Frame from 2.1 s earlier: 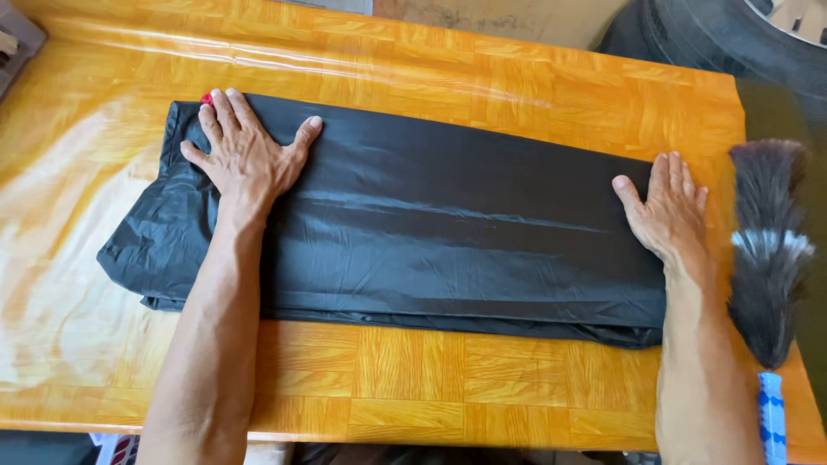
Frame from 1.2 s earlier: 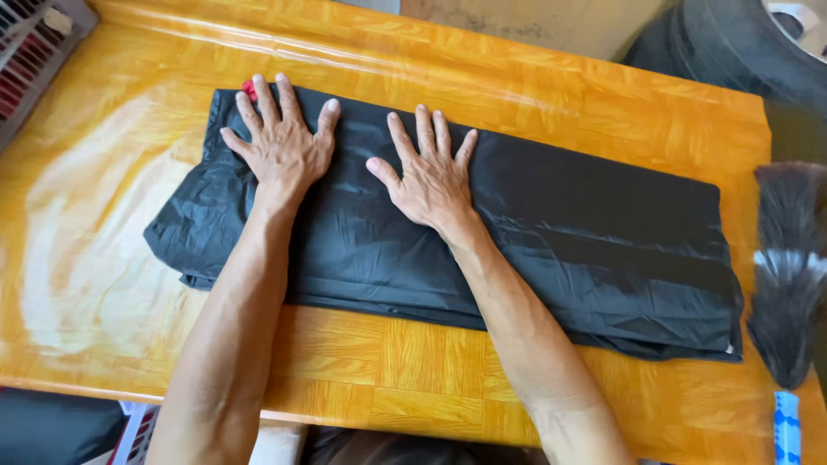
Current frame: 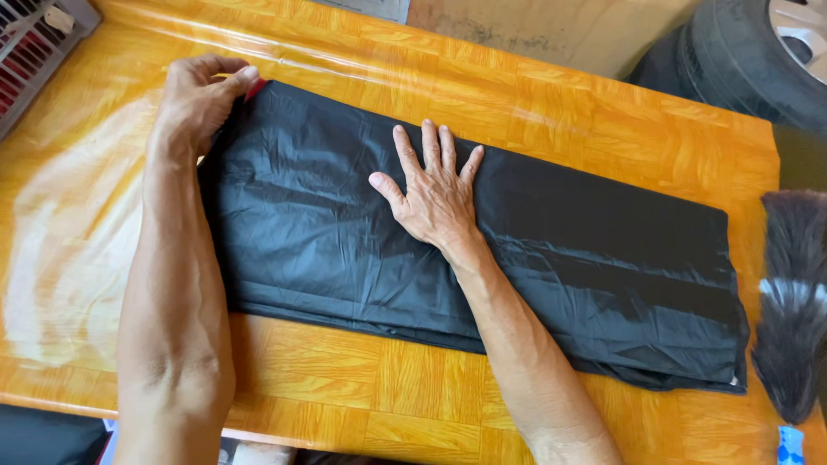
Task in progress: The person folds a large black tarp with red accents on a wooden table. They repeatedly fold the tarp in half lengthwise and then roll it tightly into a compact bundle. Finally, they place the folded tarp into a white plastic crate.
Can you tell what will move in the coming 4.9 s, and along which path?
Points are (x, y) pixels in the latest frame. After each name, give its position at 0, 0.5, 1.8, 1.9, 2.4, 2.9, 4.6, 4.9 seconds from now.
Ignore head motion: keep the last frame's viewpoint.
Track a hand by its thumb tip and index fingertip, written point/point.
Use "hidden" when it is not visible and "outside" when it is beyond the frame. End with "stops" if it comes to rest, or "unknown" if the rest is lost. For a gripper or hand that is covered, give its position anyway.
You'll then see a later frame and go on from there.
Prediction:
black tarp with red accents: (459, 245) (456, 245) (456, 255) (455, 254) (436, 240) (412, 236) (433, 237) (427, 237)
left hand: (256, 68)/(255, 70) (283, 86)/(267, 68) (313, 218)/(266, 160) (345, 220)/(319, 159) (406, 265)/(368, 173) (402, 266)/(373, 180) unknown
right hand: (375, 179)/(397, 130) (370, 182)/(396, 128) (353, 202)/(395, 134) (355, 203)/(396, 135) (367, 204)/(393, 140) (494, 259)/(526, 209) (744, 365)/(759, 358) (771, 379)/(779, 376)

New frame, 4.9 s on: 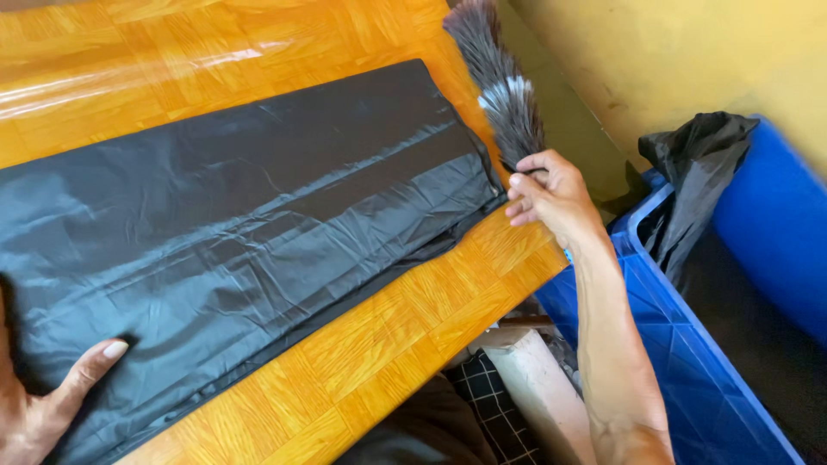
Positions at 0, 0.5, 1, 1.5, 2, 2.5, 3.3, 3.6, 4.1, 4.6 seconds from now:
black tarp with red accents: (155, 274) (159, 266) (146, 275) (102, 303) (107, 295) (134, 287) (170, 268) (155, 275) (142, 277) (140, 283)
right hand: (510, 177)/(515, 171) (500, 179)/(528, 162) (422, 233)/(421, 227) (237, 293)/(224, 262) (317, 196)/(331, 202) (222, 244)/(229, 230) (196, 270)/(198, 243) (194, 274)/(196, 244) (196, 272)/(198, 249) (157, 181)/(131, 144)

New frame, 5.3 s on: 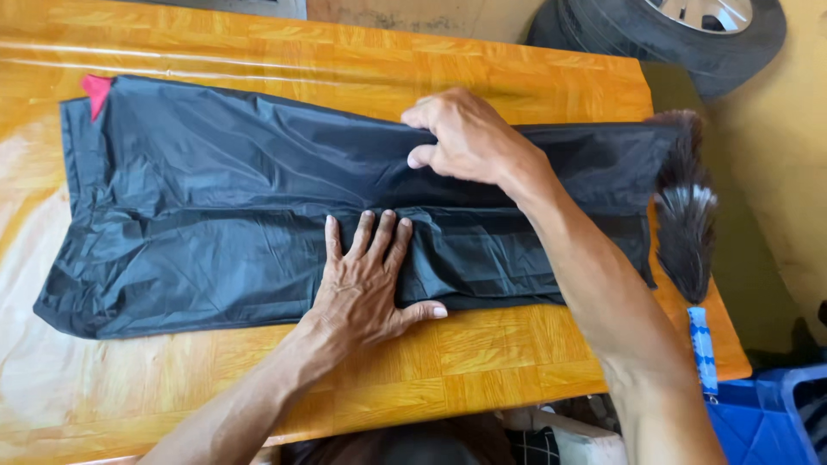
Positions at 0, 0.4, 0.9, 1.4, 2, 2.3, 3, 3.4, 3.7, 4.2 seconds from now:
black tarp with red accents: (368, 213) (362, 255) (358, 255) (353, 262) (343, 260) (351, 257) (336, 254) (342, 251) (331, 254) (332, 263)
left hand: (446, 314)/(406, 222) (430, 304)/(403, 286) (395, 312)/(380, 275) (291, 336)/(275, 308) (352, 330)/(356, 305) (335, 301)/(357, 263) (328, 297)/(341, 266) (321, 294)/(331, 268) (321, 303)/(334, 268) (323, 313)/(343, 274)
right hand: (414, 163)/(425, 148) (409, 288)/(429, 287) (432, 283)/(410, 281) (423, 291)/(394, 283) (418, 294)/(393, 281) (420, 293)/(396, 280) (412, 321)/(421, 259) (558, 287)/(566, 249) (703, 288)/(715, 301) (396, 250)/(397, 201)

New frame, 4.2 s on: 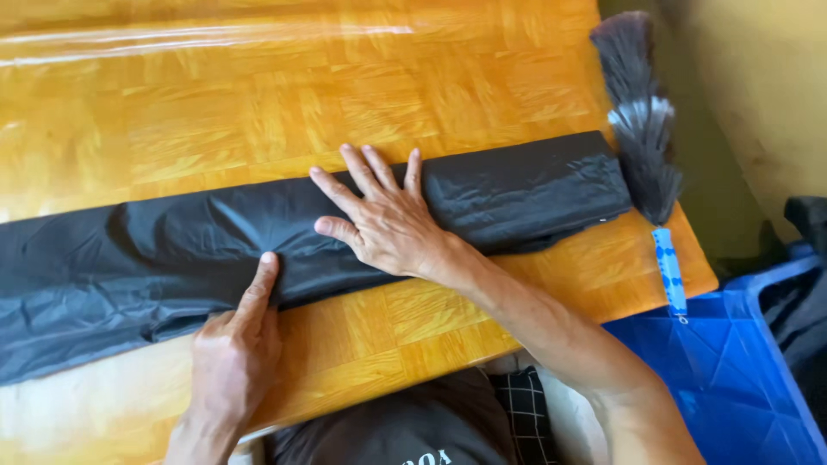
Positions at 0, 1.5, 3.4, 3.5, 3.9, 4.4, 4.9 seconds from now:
black tarp with red accents: (252, 252) (287, 240) (263, 249) (250, 252) (237, 252) (234, 249) (249, 254)
left hand: (258, 305)/(269, 262) (332, 261)/(295, 190) (113, 265)/(33, 202) (99, 267)/(20, 207) unknown
right hand: (321, 225)/(315, 170) (312, 249)/(307, 175) (278, 255)/(279, 180) (262, 259)/(264, 184) (362, 241)/(363, 171) (431, 218)/(438, 153) (432, 217)/(454, 148)

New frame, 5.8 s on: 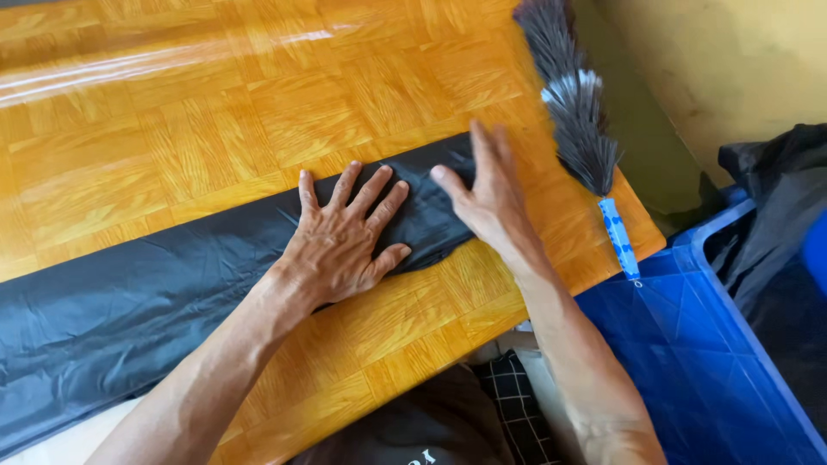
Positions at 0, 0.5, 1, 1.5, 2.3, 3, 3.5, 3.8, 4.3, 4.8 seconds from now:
black tarp with red accents: (168, 300) (174, 296) (163, 295) (164, 295) (169, 304) (113, 320) (113, 318) (112, 319) (86, 335) (87, 335)
left hand: (409, 250)/(405, 185) (405, 248)/(401, 184) (405, 244)/(403, 181) (404, 240)/(400, 178) (403, 253)/(396, 177) (352, 183)/(332, 141) (335, 188)/(342, 162) (336, 188)/(342, 162) (318, 181)/(322, 160) (316, 231)/(318, 207)
right hand: (439, 170)/(477, 120) (509, 240)/(515, 222) (466, 255)/(481, 231) (465, 253)/(437, 245) (398, 219)/(435, 183) (393, 245)/(347, 213) (406, 263)/(360, 211) (352, 205)/(355, 154) (315, 242)/(329, 169) (393, 167)/(383, 137)

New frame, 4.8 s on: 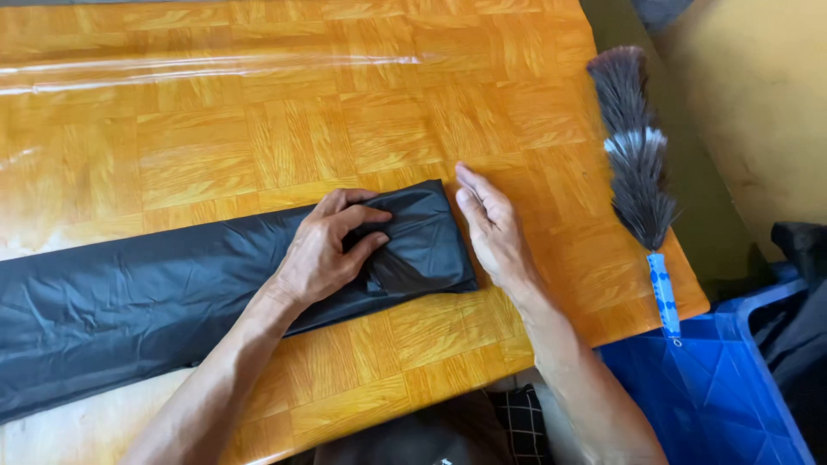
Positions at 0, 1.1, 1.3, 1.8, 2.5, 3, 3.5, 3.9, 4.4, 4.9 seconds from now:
black tarp with red accents: (181, 294) (189, 290) (181, 294) (160, 300) (152, 289) (261, 250) (266, 248) (273, 243) (269, 248) (251, 249)
left hand: (384, 237)/(389, 216) (381, 243)/(363, 207) (383, 247)/(362, 208) (355, 221)/(354, 202) (351, 324)/(324, 226) (418, 269)/(416, 212) (452, 253)/(460, 210) (457, 253)/(460, 211) (452, 260)/(452, 206) (439, 258)/(433, 216)
right hand: (464, 191)/(457, 163) (458, 207)/(456, 173) (443, 206)/(437, 172) (355, 272)/(364, 203) (383, 266)/(383, 202) (450, 241)/(454, 186) (453, 238)/(458, 184) (509, 183)/(514, 159) (505, 228)/(564, 187) (433, 245)/(475, 216)

